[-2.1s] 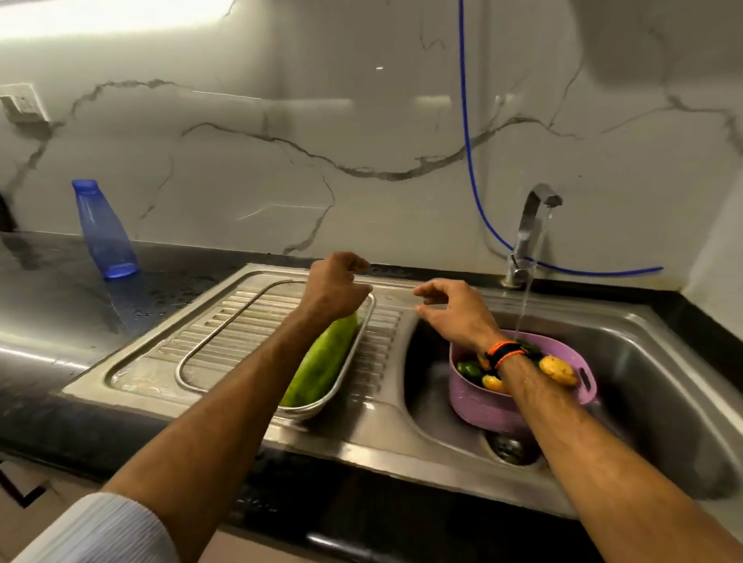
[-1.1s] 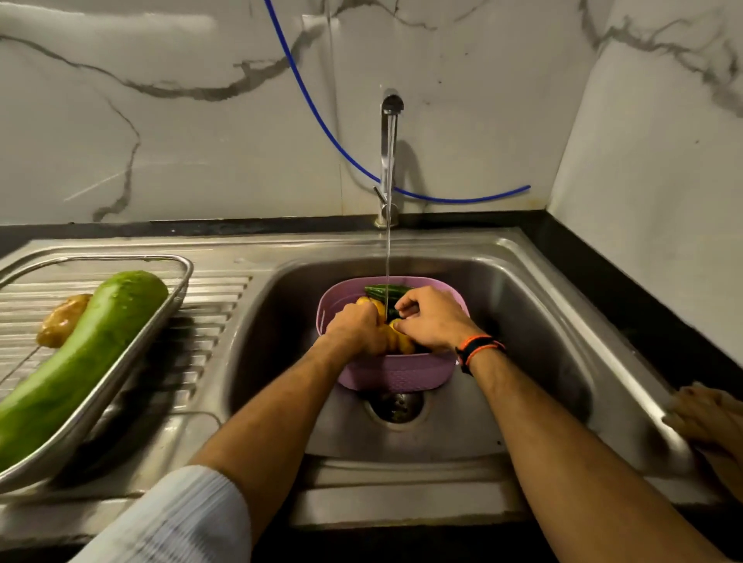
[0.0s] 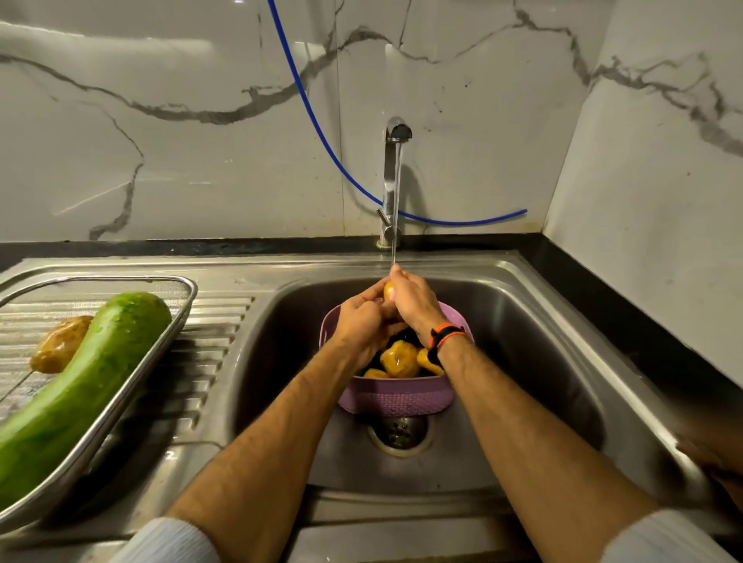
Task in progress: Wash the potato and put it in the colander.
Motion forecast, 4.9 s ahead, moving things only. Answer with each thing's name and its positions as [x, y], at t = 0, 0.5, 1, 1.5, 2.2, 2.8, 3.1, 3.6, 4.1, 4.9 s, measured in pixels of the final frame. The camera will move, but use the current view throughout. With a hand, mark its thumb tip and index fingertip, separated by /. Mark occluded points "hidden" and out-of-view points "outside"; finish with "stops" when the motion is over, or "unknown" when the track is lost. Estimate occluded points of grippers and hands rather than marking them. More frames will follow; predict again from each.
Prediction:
round yellow potato: [390, 293] [390, 284] [378, 285] [389, 286] [387, 286] [382, 285] [380, 284] [388, 291] [383, 289] [379, 275]
left hand: [392, 308]/[399, 280] [391, 296]/[391, 274] [385, 300]/[387, 275] [390, 305]/[394, 279] [388, 303]/[394, 282] [388, 292]/[397, 277] [386, 292]/[397, 280] [401, 297]/[386, 274] [396, 293]/[381, 288] [384, 286]/[387, 270]
right hand: [392, 263]/[379, 279] [391, 259]/[377, 266] [381, 262]/[370, 266] [382, 267]/[371, 274] [379, 271]/[373, 278] [382, 260]/[373, 271] [377, 263]/[371, 270] [387, 268]/[384, 284] [389, 273]/[381, 276] [392, 260]/[381, 263]

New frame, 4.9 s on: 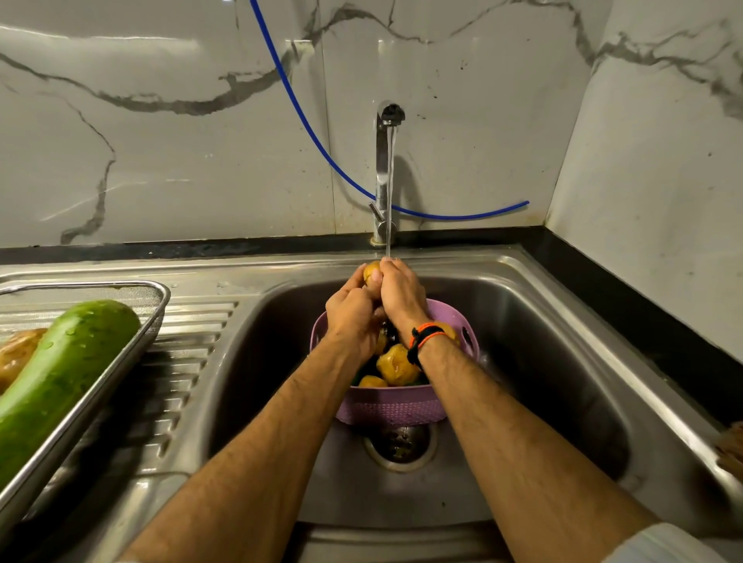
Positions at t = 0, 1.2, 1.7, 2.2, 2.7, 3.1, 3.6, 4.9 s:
round yellow potato: [374, 275] [387, 281] [377, 277] [386, 282] [373, 277] [377, 277] [391, 281] [383, 282]
left hand: [379, 287]/[382, 269] [389, 299]/[386, 271] [385, 296]/[384, 266] [384, 285]/[390, 277] [381, 295]/[382, 270] [383, 297]/[385, 270] [391, 300]/[396, 274] [370, 283]/[372, 275]

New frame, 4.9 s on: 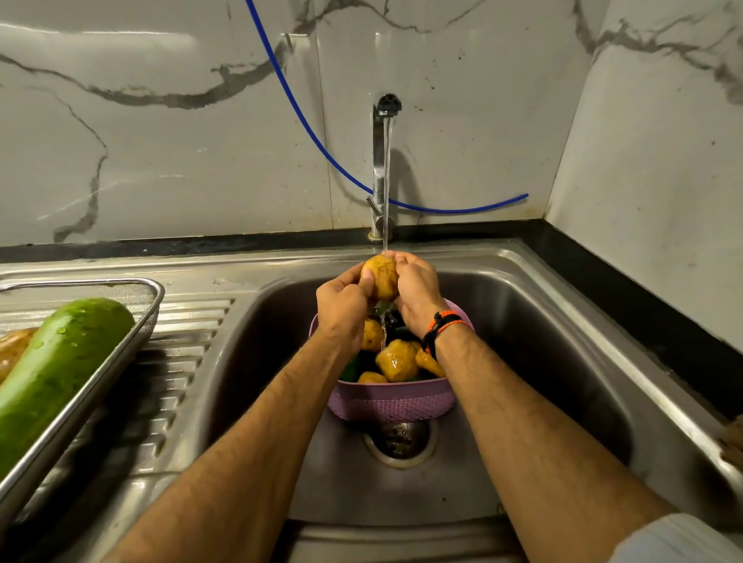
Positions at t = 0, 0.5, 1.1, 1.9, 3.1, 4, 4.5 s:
left hand: [368, 278]/[370, 270] [379, 281]/[384, 274] [382, 293]/[383, 263] [381, 297]/[393, 267] [390, 279]/[372, 271] [378, 276]/[383, 268] [383, 295]/[380, 263]
right hand: [395, 253]/[380, 255] [391, 254]/[368, 255] [380, 249]/[364, 257] [372, 251]/[363, 264] [381, 255]/[384, 262] [384, 248]/[368, 253] [377, 254]/[367, 267]

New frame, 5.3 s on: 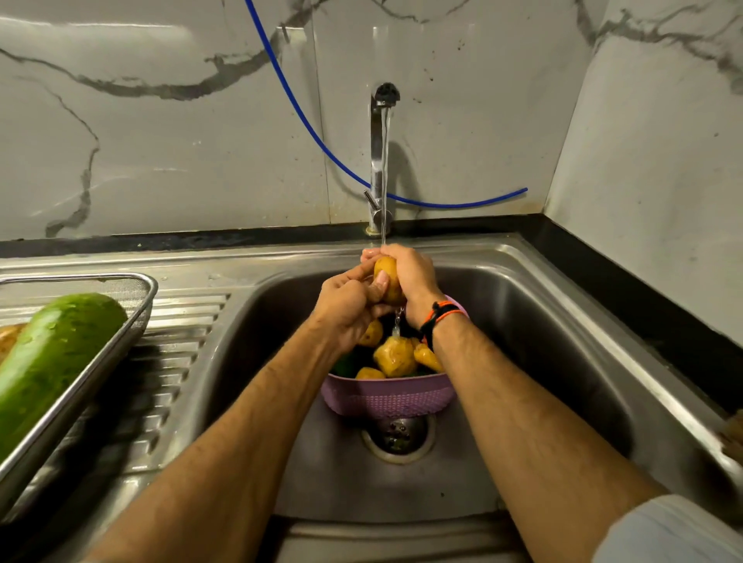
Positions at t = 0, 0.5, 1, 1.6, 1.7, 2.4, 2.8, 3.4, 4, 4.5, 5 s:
round yellow potato: [387, 277] [385, 272] [381, 280] [385, 282] [385, 283] [381, 285] [348, 288] [302, 326] [289, 293] [300, 316] [267, 309]
left hand: [382, 283]/[385, 264] [385, 282]/[386, 262] [398, 281]/[374, 262] [378, 293]/[367, 280] [375, 293]/[367, 280] [374, 283]/[369, 283] [379, 284]/[370, 282] [310, 341]/[313, 332] [287, 316]/[300, 284] [293, 342]/[306, 315] [278, 339]/[271, 303]
right hand: [376, 248]/[363, 255] [388, 242]/[370, 259] [375, 262]/[374, 271] [394, 270]/[395, 267] [399, 270]/[397, 267] [408, 269]/[389, 269] [391, 268]/[369, 272] [330, 359]/[328, 359] [327, 388]/[328, 365] [327, 386]/[328, 367] [311, 369]/[304, 337]

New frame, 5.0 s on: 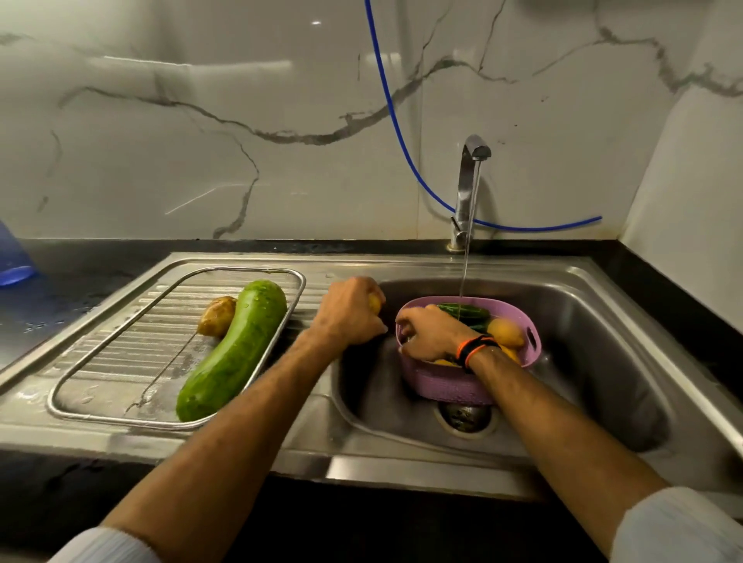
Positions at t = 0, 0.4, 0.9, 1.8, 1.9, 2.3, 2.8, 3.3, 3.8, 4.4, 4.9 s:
round yellow potato: [371, 302] [245, 283] [216, 313] [177, 357] [173, 362] [173, 362] [173, 362] [173, 362] [173, 362] [173, 362] hidden
oval yellow potato: [441, 328] [441, 328] [441, 328] [441, 328] [441, 328] [441, 328] [442, 326] [443, 327] [445, 311] [452, 289] hidden
left hand: [385, 322]/[380, 297] [264, 311]/[251, 281] [217, 338]/[194, 309] [265, 300]/[259, 273] [305, 302]/[296, 274] [413, 330]/[403, 308] [442, 338]/[430, 322] [460, 335]/[429, 310] [453, 313]/[436, 300] [461, 298]/[469, 288] [456, 292]/[459, 278]
right hand: [402, 349]/[396, 326] [290, 323]/[282, 297] [198, 337]/[221, 323] [293, 308]/[296, 289] [330, 303]/[333, 282] [454, 328]/[452, 313] [466, 350]/[466, 338] [463, 354]/[464, 344] [467, 348]/[469, 339] [468, 273]/[454, 282] [461, 267]/[453, 262]

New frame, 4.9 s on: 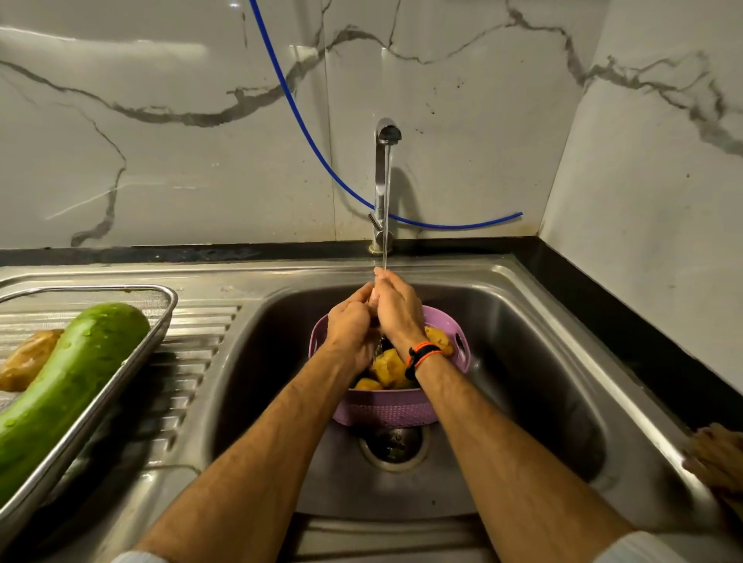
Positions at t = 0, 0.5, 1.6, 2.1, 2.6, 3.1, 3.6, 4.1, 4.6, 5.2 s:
oval yellow potato: hidden hidden hidden hidden hidden [384, 287] [381, 292] [383, 298] [387, 297] [370, 283]
right hand: [382, 274]/[374, 268] [384, 273]/[376, 264] [382, 268]/[370, 268] [382, 263]/[368, 269] [379, 268]/[366, 276] [378, 265]/[363, 273] [386, 276]/[385, 282] [390, 277]/[387, 275] [391, 270]/[378, 271] [382, 265]/[371, 260]

